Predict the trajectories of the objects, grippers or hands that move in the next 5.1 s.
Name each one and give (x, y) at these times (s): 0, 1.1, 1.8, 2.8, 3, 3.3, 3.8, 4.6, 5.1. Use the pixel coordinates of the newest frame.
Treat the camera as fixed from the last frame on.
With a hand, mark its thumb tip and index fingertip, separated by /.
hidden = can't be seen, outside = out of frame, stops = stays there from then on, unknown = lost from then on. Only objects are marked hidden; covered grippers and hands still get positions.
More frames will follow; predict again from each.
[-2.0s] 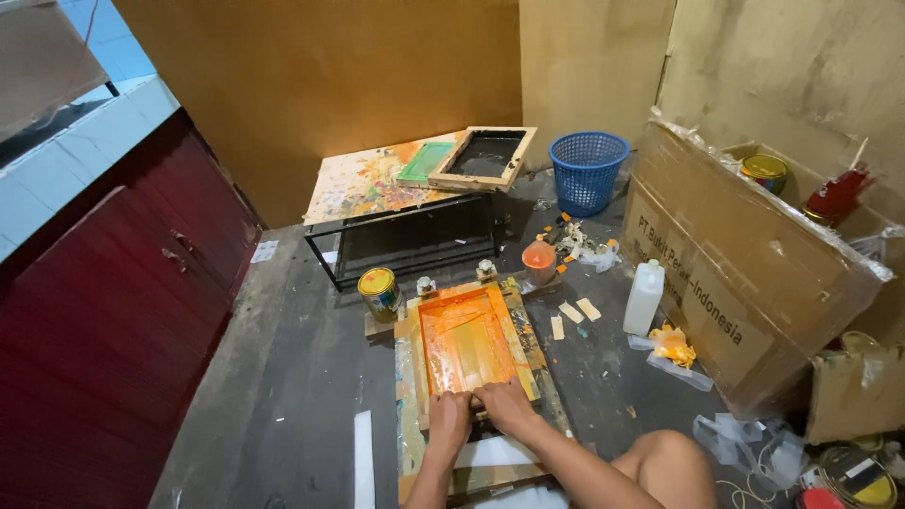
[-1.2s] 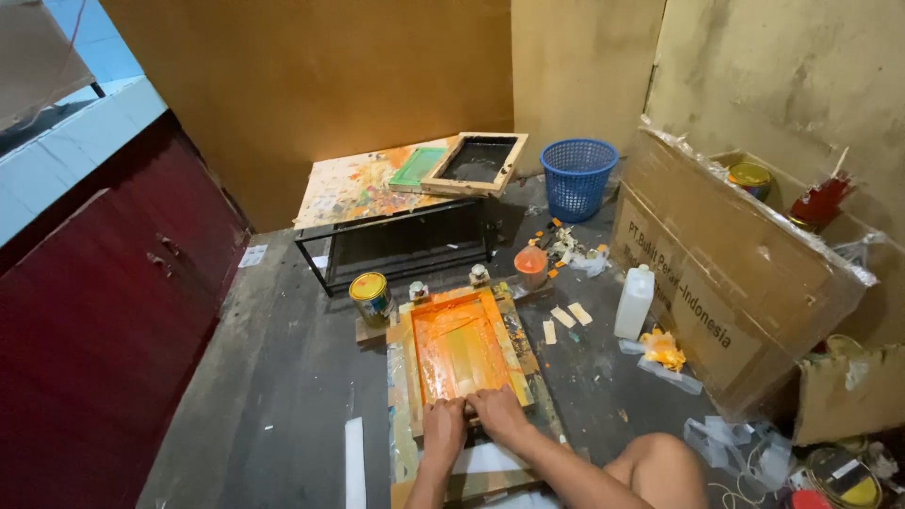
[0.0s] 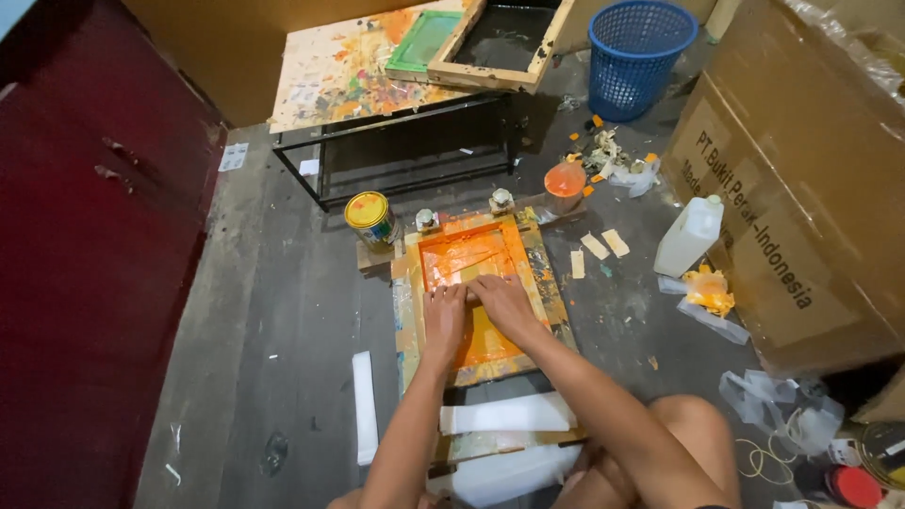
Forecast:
wooden squeegee: (470, 290) (481, 348) (492, 376) (490, 376) (487, 373) (480, 351) (463, 266) (475, 323) (489, 373)
left hand: (462, 302)/(469, 291) (470, 355)/(478, 359) (478, 384)/(484, 384) (483, 382)/(486, 383) (480, 384)/(482, 382) (478, 367)/(474, 366) (458, 275)/(459, 266) (469, 332)/(471, 333) (481, 384)/(485, 385)
right hand: (483, 296)/(471, 295) (494, 347)/(483, 351) (505, 378)/(491, 374) (504, 376)/(495, 376) (504, 376)/(495, 377) (500, 355)/(488, 358) (475, 268)/(465, 269) (487, 326)/(478, 326) (499, 377)/(492, 371)

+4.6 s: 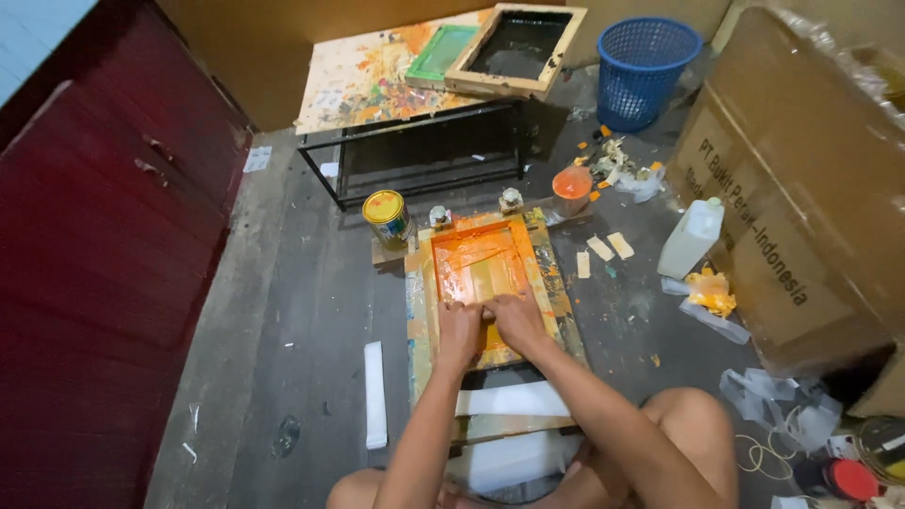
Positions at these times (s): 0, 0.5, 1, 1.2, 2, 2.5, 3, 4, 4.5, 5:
wooden squeegee: (485, 310) (497, 358) (499, 360) (499, 362) (496, 363) (493, 347) (471, 267) (494, 349) (498, 364) (498, 369)
left hand: (479, 317)/(481, 318) (489, 366)/(494, 368) (487, 369)/(492, 372) (490, 370)/(491, 374) (487, 370)/(489, 374) (491, 356)/(489, 353) (467, 276)/(469, 266) (485, 357)/(490, 355) (487, 373)/(494, 372) (490, 378)/(495, 374)
right hand: (496, 314)/(488, 313) (506, 363)/(500, 358) (505, 365)/(505, 366) (504, 365)/(506, 365) (502, 365)/(504, 364) (507, 348)/(500, 352) (480, 271)/(468, 268) (503, 349)/(493, 350) (513, 363)/(499, 364) (511, 365)/(499, 363)

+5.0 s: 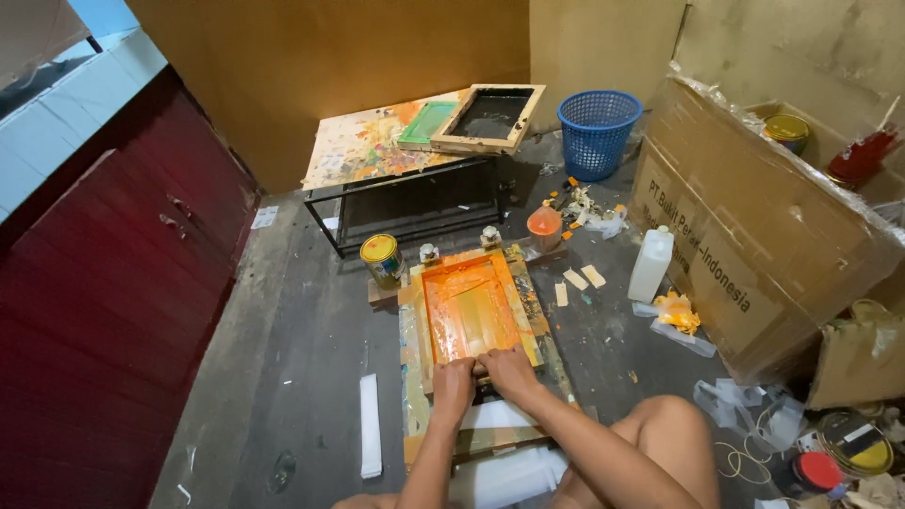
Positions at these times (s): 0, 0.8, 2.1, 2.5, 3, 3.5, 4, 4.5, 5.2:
wooden squeegee: (478, 366) (475, 362) (458, 287) (468, 339) (476, 367) (478, 369) (478, 368) (477, 369) (463, 308)
left hand: (470, 375)/(476, 371) (472, 372)/(471, 370) (451, 292)/(456, 290) (455, 346)/(463, 350) (467, 376)/(471, 376) (466, 376)/(474, 375) (468, 377)/(474, 376) (469, 376)/(473, 377) (459, 318)/(464, 311)
right hand: (489, 361)/(478, 361) (487, 360)/(479, 361) (466, 285)/(459, 288) (480, 337)/(468, 338) (489, 365)/(480, 373) (493, 367)/(479, 371) (491, 366)/(479, 370) (489, 365)/(479, 372) (480, 312)/(465, 312)

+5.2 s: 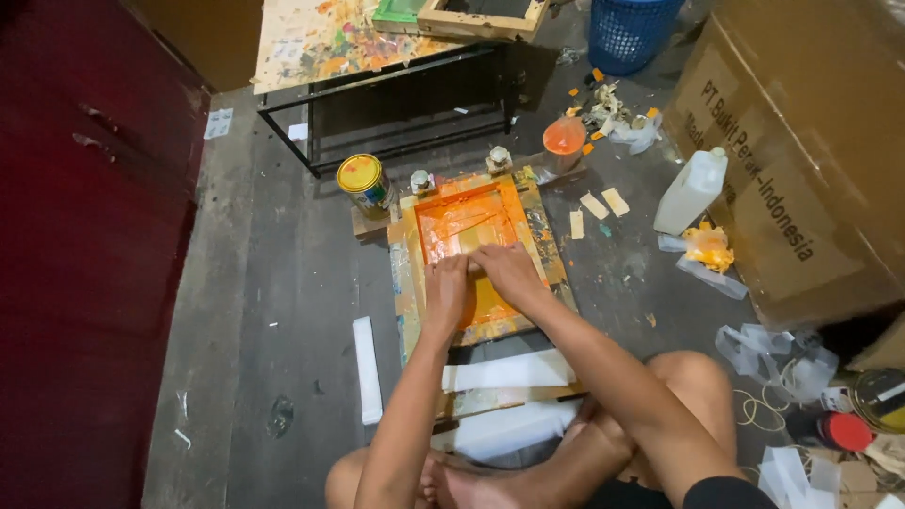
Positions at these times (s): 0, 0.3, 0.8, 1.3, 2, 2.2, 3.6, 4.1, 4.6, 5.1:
wooden squeegee: (471, 263) (466, 226) (469, 248) (489, 314) (498, 334) (497, 334) (485, 317) (466, 231) (468, 235) (486, 309)
left hand: (467, 274)/(472, 266) (460, 235)/(464, 228) (458, 256)/(466, 253) (480, 320)/(486, 321) (482, 340)/(484, 338) (481, 342)/(483, 338) (477, 328)/(480, 323) (461, 240)/(464, 226) (462, 245)/(467, 236) (478, 317)/(483, 317)
right hand: (493, 267)/(474, 268) (477, 226)/(465, 226) (478, 244)/(470, 249) (499, 316)/(492, 320) (509, 340)/(499, 341) (509, 340)/(496, 339) (512, 320)/(498, 324) (475, 232)/(464, 229) (477, 232)/(468, 233) (498, 308)/(491, 316)

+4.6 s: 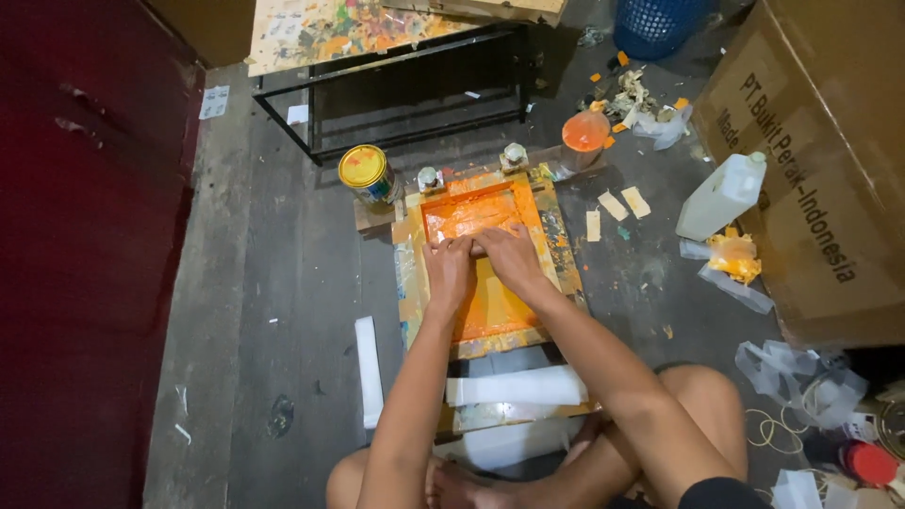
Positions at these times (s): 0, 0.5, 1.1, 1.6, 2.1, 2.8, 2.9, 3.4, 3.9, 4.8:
wooden squeegee: (475, 246) (494, 332) (505, 359) (503, 366) (504, 366) (501, 358) (500, 352) (478, 250) (481, 245) (506, 355)
left hand: (468, 256)/(474, 246) (485, 339)/(490, 340) (493, 367)/(495, 363) (492, 374)/(498, 366) (492, 376)/(499, 373) (492, 371)/(494, 368) (490, 366)/(493, 361) (473, 259)/(475, 245) (474, 251)/(477, 247) (495, 364)/(493, 367)
right hand: (485, 245)/(475, 245) (507, 334)/(499, 342) (523, 366)/(509, 369) (524, 370)/(507, 370) (521, 365)/(504, 366) (523, 360)/(510, 367) (528, 354)/(513, 362) (498, 251)/(473, 243) (496, 245)/(479, 244) (524, 367)/(513, 366)

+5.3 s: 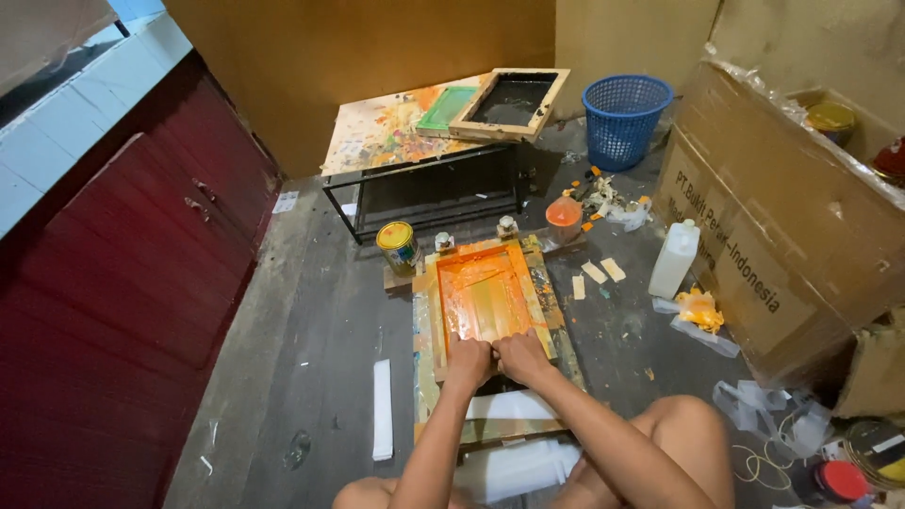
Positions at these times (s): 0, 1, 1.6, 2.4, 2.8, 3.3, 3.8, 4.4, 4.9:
wooden squeegee: (493, 349) (491, 350) (485, 335) (472, 260) (476, 286) (491, 340) (494, 353) stops
left hand: (487, 355)/(484, 359) (487, 358)/(486, 356) (486, 344)/(481, 340) (469, 267)/(469, 261) (471, 292)/(473, 288) (481, 348)/(485, 348) (482, 358)/(483, 361) stops
right hand: (504, 362)/(502, 359) (503, 358)/(502, 356) (503, 336)/(495, 336) (482, 259)/(472, 258) (487, 285)/(478, 286) (503, 344)/(493, 343) (502, 362)/(496, 355) (503, 366)/(497, 356) (505, 355)/(495, 356)

